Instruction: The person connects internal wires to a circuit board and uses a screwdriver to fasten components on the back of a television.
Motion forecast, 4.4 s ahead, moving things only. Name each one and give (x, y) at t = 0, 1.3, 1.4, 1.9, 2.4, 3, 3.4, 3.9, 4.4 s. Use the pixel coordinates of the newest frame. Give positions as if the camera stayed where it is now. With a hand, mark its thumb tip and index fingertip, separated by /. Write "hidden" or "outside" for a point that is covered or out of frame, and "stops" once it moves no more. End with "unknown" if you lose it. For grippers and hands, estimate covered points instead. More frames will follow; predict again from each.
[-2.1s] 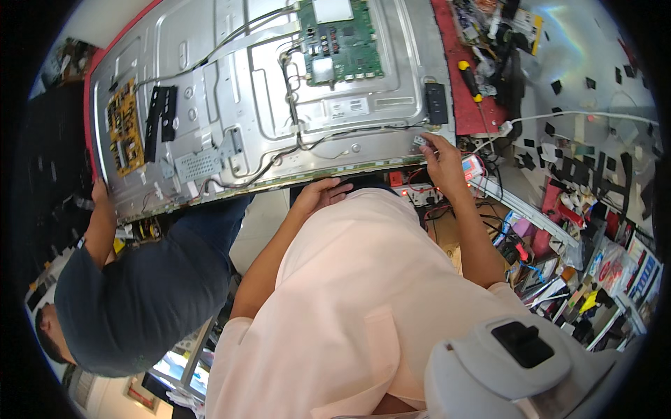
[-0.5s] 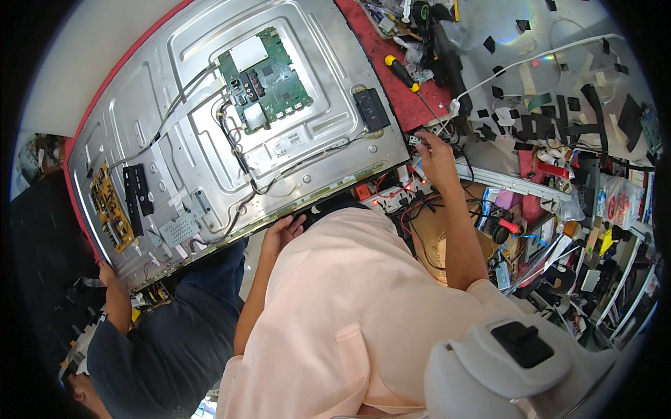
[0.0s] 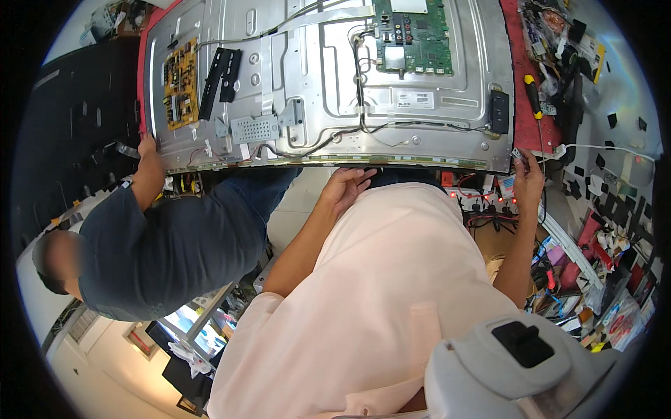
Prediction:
small metal bracket: (517, 154) (492, 146) (493, 146) (489, 146) (422, 150) (343, 149) (283, 166) (287, 165) (282, 168)
left hand: (361, 172)/(361, 168) (358, 167)/(360, 160) (357, 167)/(360, 160) (354, 168)/(353, 162) (312, 168)/(314, 158) (272, 168)/(276, 161) (271, 163)/(280, 160) (273, 165)/(278, 167) (244, 161)/(253, 159)
right hand: (519, 161)/(521, 150) (497, 154)/(498, 141) (497, 154)/(498, 142) (490, 153)/(495, 141) (424, 154)/(423, 143) (344, 156)/(343, 145) (288, 169)/(286, 160) stops

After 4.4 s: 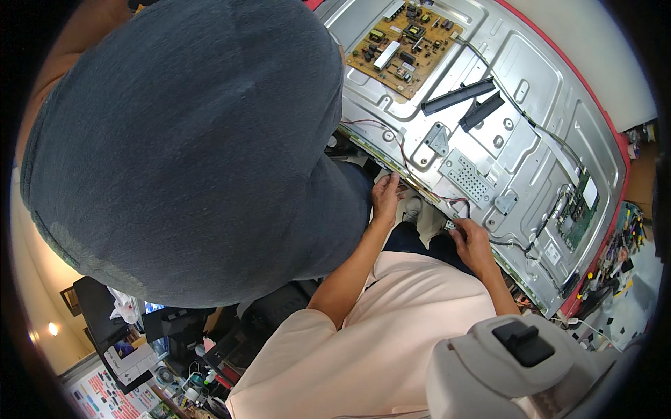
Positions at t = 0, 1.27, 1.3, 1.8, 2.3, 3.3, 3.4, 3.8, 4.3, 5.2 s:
small metal bracket: (450, 225) (472, 219) (472, 220) (482, 222) (518, 254) (536, 276) (540, 280) (535, 299) (537, 316) (558, 298)
left hand: (395, 173)/(400, 177) (402, 173)/(405, 177) (402, 173)/(405, 177) (449, 206)/(451, 210) (517, 249)/(513, 250) (539, 274)/(535, 273) (539, 276)/(535, 274) (538, 298)/(535, 295) (539, 316)/(536, 313) (557, 301)/(564, 297)
right hand: (453, 232)/(456, 223) (474, 225)/(474, 214) (475, 225)/(474, 214) (483, 227)/(483, 213) (525, 257)/(526, 244) (540, 280)/(534, 280) (546, 284)/(541, 284) (535, 304)/(534, 299) (538, 319)/(534, 315) (555, 299)/(551, 298)

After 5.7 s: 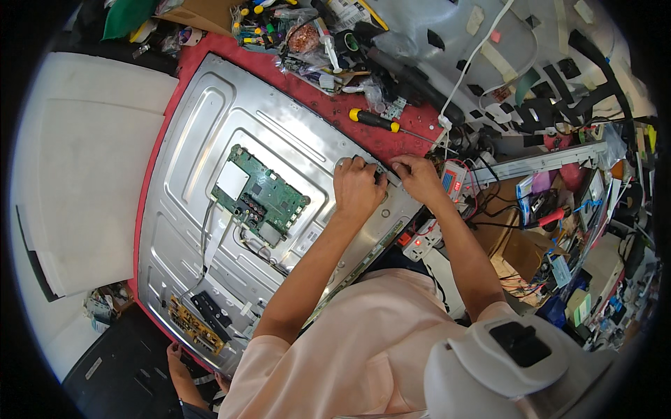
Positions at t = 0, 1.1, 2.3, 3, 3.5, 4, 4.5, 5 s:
left hand: (383, 177)/(374, 169) (382, 174)/(374, 169) (374, 165)/(378, 157) (374, 168)/(378, 159) (375, 165)/(380, 158) (376, 165)/(381, 162) (372, 165)/(378, 161) (374, 163)/(379, 157)

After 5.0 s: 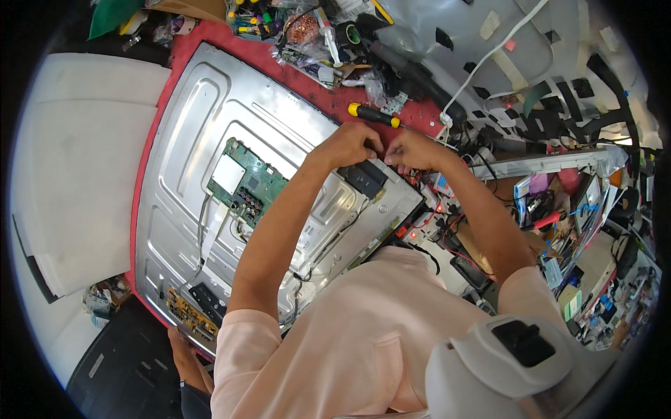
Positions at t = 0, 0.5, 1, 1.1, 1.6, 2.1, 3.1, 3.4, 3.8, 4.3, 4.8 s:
small metal bracket: hidden hidden hidden hidden (397, 105) (368, 126) (309, 103) (306, 93) (303, 94) stops
left hand: (373, 157)/(379, 150) (374, 156)/(377, 149) (353, 122)/(347, 103) (361, 119)/(357, 98) (323, 147)/(316, 133) (341, 135)/(346, 122) (304, 101)/(309, 104) (283, 91)/(285, 91) (297, 90)/(293, 95) (294, 96)/(294, 95) (295, 98)/(294, 96)
right hand: (387, 162)/(391, 162) (394, 156)/(392, 152) (412, 121)/(413, 112) (407, 113)/(408, 104) (403, 108)/(405, 106) (373, 124)/(373, 124) (316, 106)/(314, 100) (313, 95)/(315, 94) (308, 102)/(312, 101) (314, 95)/(314, 92) (308, 98)/(308, 92)

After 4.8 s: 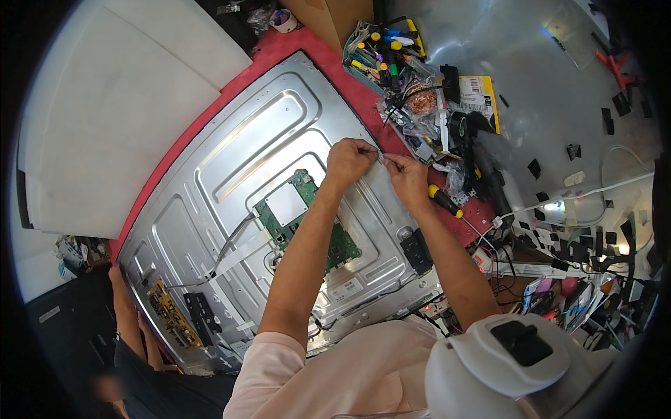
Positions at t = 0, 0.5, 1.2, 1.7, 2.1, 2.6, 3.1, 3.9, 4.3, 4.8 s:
right hand: (386, 161)/(387, 154) (386, 162)/(391, 159) (382, 164)/(389, 158) (381, 164)/(388, 159) (382, 161)/(388, 161) (382, 163)/(387, 160) (383, 163)/(387, 160) (380, 168)/(384, 157) (380, 170)/(385, 158) (429, 222)/(436, 207)

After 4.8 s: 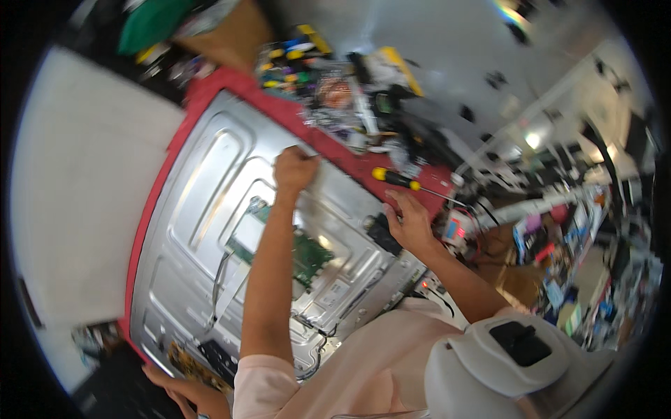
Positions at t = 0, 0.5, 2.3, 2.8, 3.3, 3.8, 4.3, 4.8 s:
small metal bracket: hidden (410, 169) (272, 111) (248, 95) (246, 102) stops
left hand: (316, 159)/(304, 161) (393, 187)/(388, 170) (251, 129)/(243, 120) (235, 106)/(234, 99) (238, 105)/(239, 95) (240, 104)/(237, 98) stops
right hand: (388, 204)/(389, 187) (428, 185)/(431, 177) (273, 111)/(275, 107) (252, 93)/(255, 92) (252, 99)/(254, 96) (254, 97)/(252, 93) (254, 101)/(250, 95) (253, 102)/(248, 98)

